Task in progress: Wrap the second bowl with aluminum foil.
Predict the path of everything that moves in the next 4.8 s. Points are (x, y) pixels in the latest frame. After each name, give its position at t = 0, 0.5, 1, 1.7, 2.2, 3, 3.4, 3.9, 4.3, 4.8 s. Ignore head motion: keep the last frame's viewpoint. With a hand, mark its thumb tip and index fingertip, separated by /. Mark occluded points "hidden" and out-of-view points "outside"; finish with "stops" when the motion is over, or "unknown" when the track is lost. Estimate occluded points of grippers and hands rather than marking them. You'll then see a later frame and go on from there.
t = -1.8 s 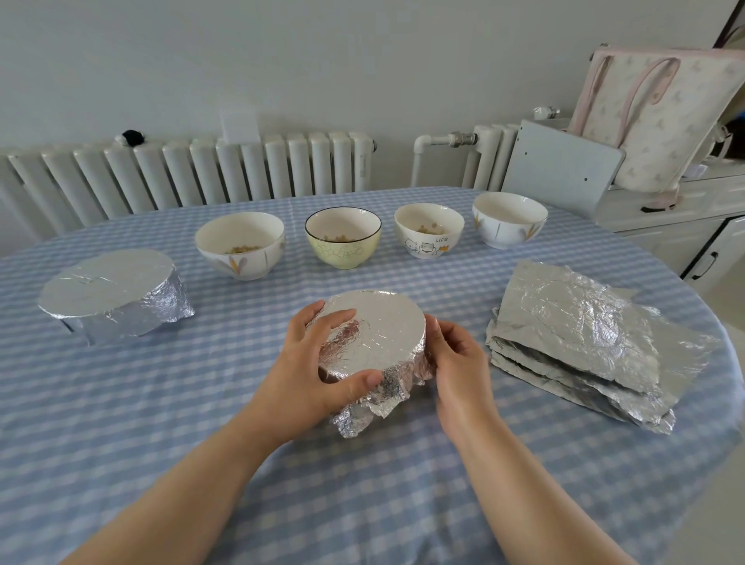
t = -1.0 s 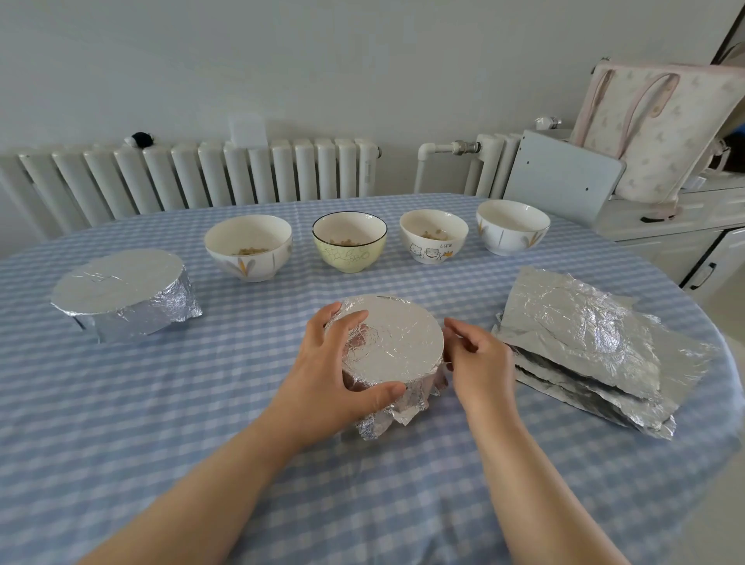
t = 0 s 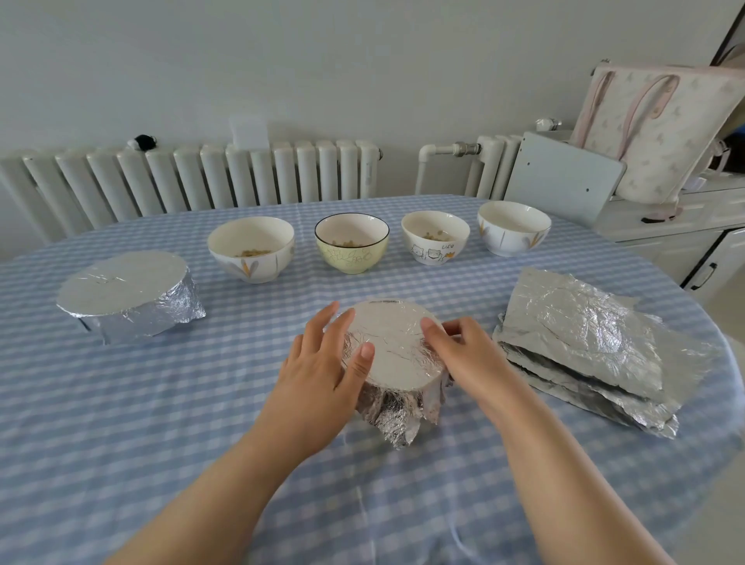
left hand: (367, 348)/(353, 304) (389, 360)/(375, 300) (397, 398)/(370, 297) (387, 386)/(358, 298) (387, 383)/(357, 294) (403, 395)/(367, 296) (439, 402)/(364, 308) (436, 401)/(369, 309) stops
right hand: (423, 318)/(432, 331) (434, 336)/(433, 342) (435, 347)/(436, 352) (438, 334)/(437, 351) (427, 341)/(428, 331) (444, 375)/(434, 347) (443, 338)/(437, 348) (450, 358)/(445, 350) (453, 361)/(441, 344) (456, 362)/(446, 354)

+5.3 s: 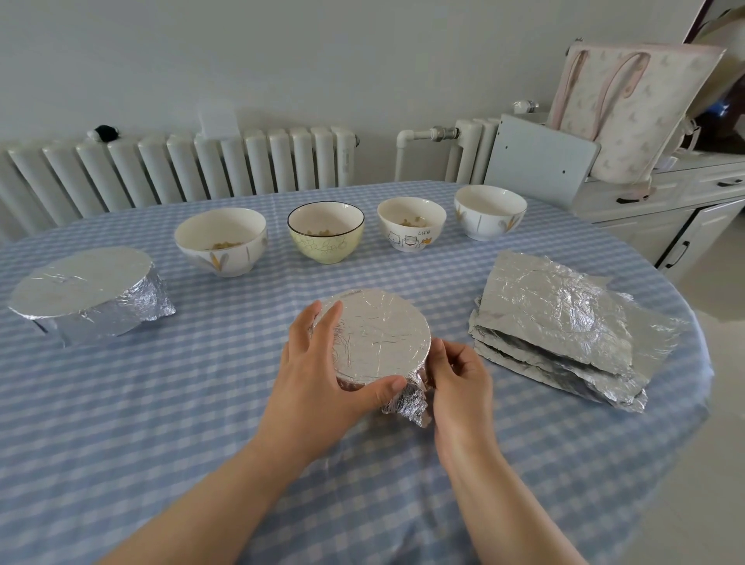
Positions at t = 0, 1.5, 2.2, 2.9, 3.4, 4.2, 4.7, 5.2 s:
left hand: (406, 387)/(342, 297) (365, 350)/(351, 285) (385, 401)/(350, 301) (386, 399)/(338, 297) (379, 386)/(337, 299) (383, 392)/(341, 301) (391, 392)/(339, 297) (378, 368)/(329, 297)
right hand: (431, 339)/(423, 346) (410, 350)/(419, 336) (404, 354)/(417, 332) (418, 353)/(418, 347) (421, 331)/(416, 343) (417, 351)/(416, 335) (443, 362)/(421, 341) (421, 336)/(412, 328)

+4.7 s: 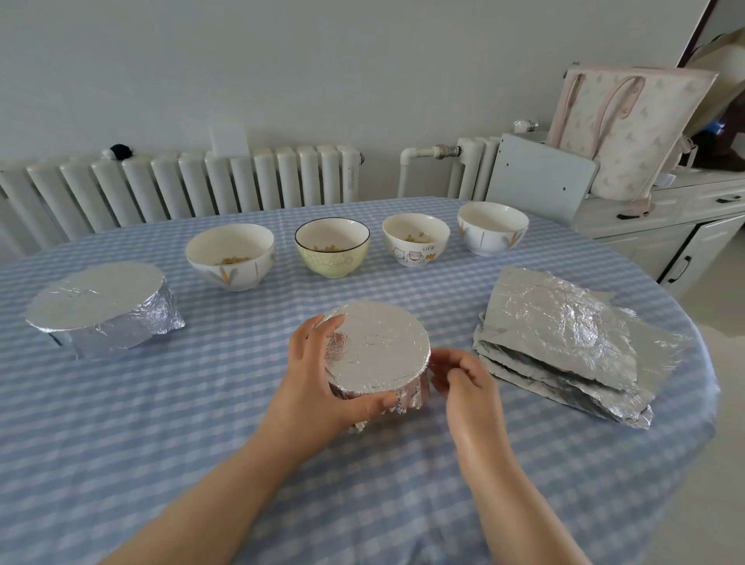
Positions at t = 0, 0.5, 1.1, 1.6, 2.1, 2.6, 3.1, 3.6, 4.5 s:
left hand: (399, 406)/(347, 312) (386, 382)/(337, 312) (397, 391)/(331, 313) (398, 389)/(332, 313) (399, 392)/(332, 313) (336, 336)/(297, 300) (386, 364)/(327, 299) (393, 380)/(330, 304) (392, 381)/(323, 301)
right hand: (449, 376)/(426, 355) (427, 351)/(418, 342) (435, 346)/(425, 357) (431, 352)/(430, 344) (425, 392)/(417, 340) (449, 347)/(424, 342) (403, 340)/(416, 319) (418, 356)/(422, 353) (427, 357)/(428, 346)

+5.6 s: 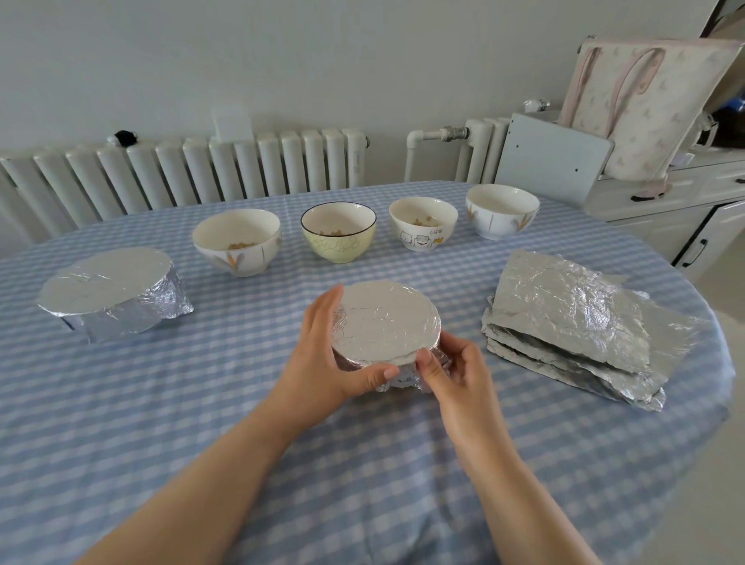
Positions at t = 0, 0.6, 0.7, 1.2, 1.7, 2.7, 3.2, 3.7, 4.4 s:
left hand: (399, 372)/(341, 285) (404, 374)/(337, 289) (402, 375)/(337, 288) (402, 377)/(340, 289) (407, 374)/(340, 287) (393, 365)/(350, 286) (417, 398)/(358, 292) (415, 393)/(355, 289) (420, 393)/(362, 293)
right hand: (415, 350)/(428, 333) (443, 328)/(431, 341) (443, 327)/(433, 338) (442, 337)/(436, 328) (432, 349)/(433, 328) (433, 334)/(433, 319) (442, 332)/(435, 319) (448, 331)/(437, 340) (440, 338)/(437, 330)

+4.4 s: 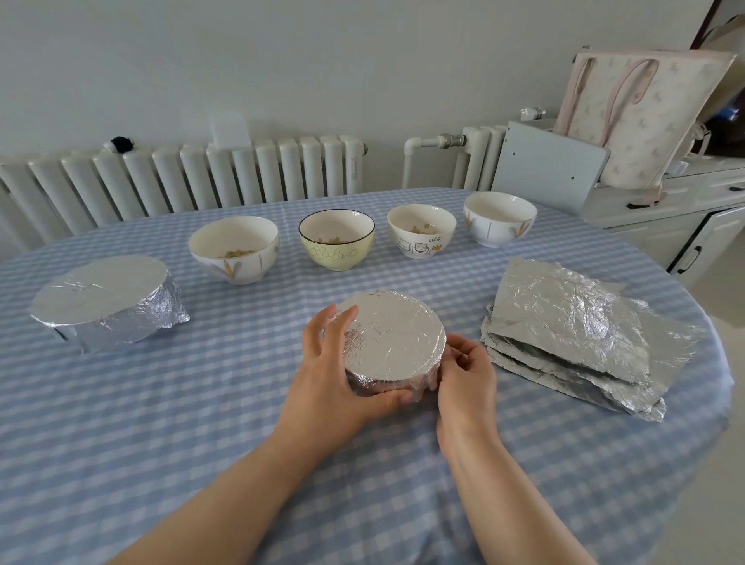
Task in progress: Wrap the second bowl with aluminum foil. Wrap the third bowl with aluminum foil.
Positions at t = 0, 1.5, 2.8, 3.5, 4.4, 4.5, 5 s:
foil-covered bowl: (391, 344) (393, 349) (391, 351) (381, 350) (233, 280) (214, 271) (230, 269)
large white bowl with leaf pattern: (234, 249) (234, 249) (234, 249) (234, 249) (171, 156) (165, 157) (244, 186)
left hand: (421, 406)/(361, 303) (407, 383)/(333, 294) (401, 383)/(322, 298) (254, 274)/(258, 288) (175, 175)/(169, 189) (167, 178)/(164, 193) (226, 206)/(232, 219)
right hand: (440, 348)/(436, 339) (433, 349)/(439, 342) (452, 359)/(440, 355) (421, 347)/(413, 352) (271, 281)/(280, 292) (251, 273)/(260, 280) (293, 274)/(299, 293)

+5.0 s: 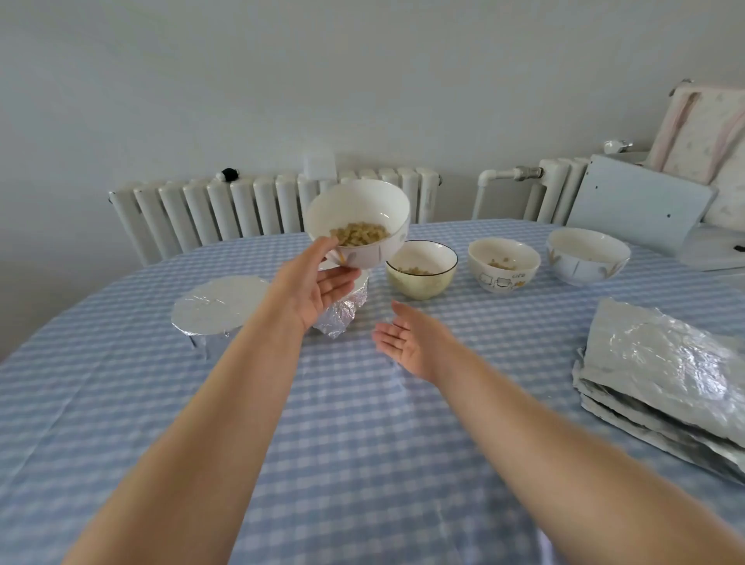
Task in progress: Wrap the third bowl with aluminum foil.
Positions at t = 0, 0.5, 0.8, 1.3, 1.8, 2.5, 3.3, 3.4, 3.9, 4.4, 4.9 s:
large white bowl with leaf pattern: (357, 224) (507, 368) (535, 404) (528, 404) (527, 405) hidden hidden hidden hidden hidden hidden
aluminum foil sheet: (673, 366) (673, 366) (667, 371) (683, 366) (664, 307) (511, 390) (498, 396) (498, 399) (503, 416) (499, 414) (498, 398)
left hand: (339, 240)/(340, 251) (450, 352)/(450, 355) (468, 368)/(471, 373) (458, 369)/(469, 376) (458, 366)/(463, 378) (434, 335)/(460, 362) (509, 374)/(501, 330) (509, 375)/(505, 332) (525, 390)/(521, 343) (550, 449)/(523, 352) (534, 465)/(520, 354)
right hand: (386, 304)/(385, 320) (565, 368)/(601, 338) (585, 394)/(612, 352) (652, 357)/(642, 348) (704, 333)/(677, 343) (504, 461)/(490, 429) (520, 383)/(512, 336) (519, 384)/(512, 337) (522, 385)/(516, 341) (523, 386)/(516, 343) (526, 401)/(523, 335)

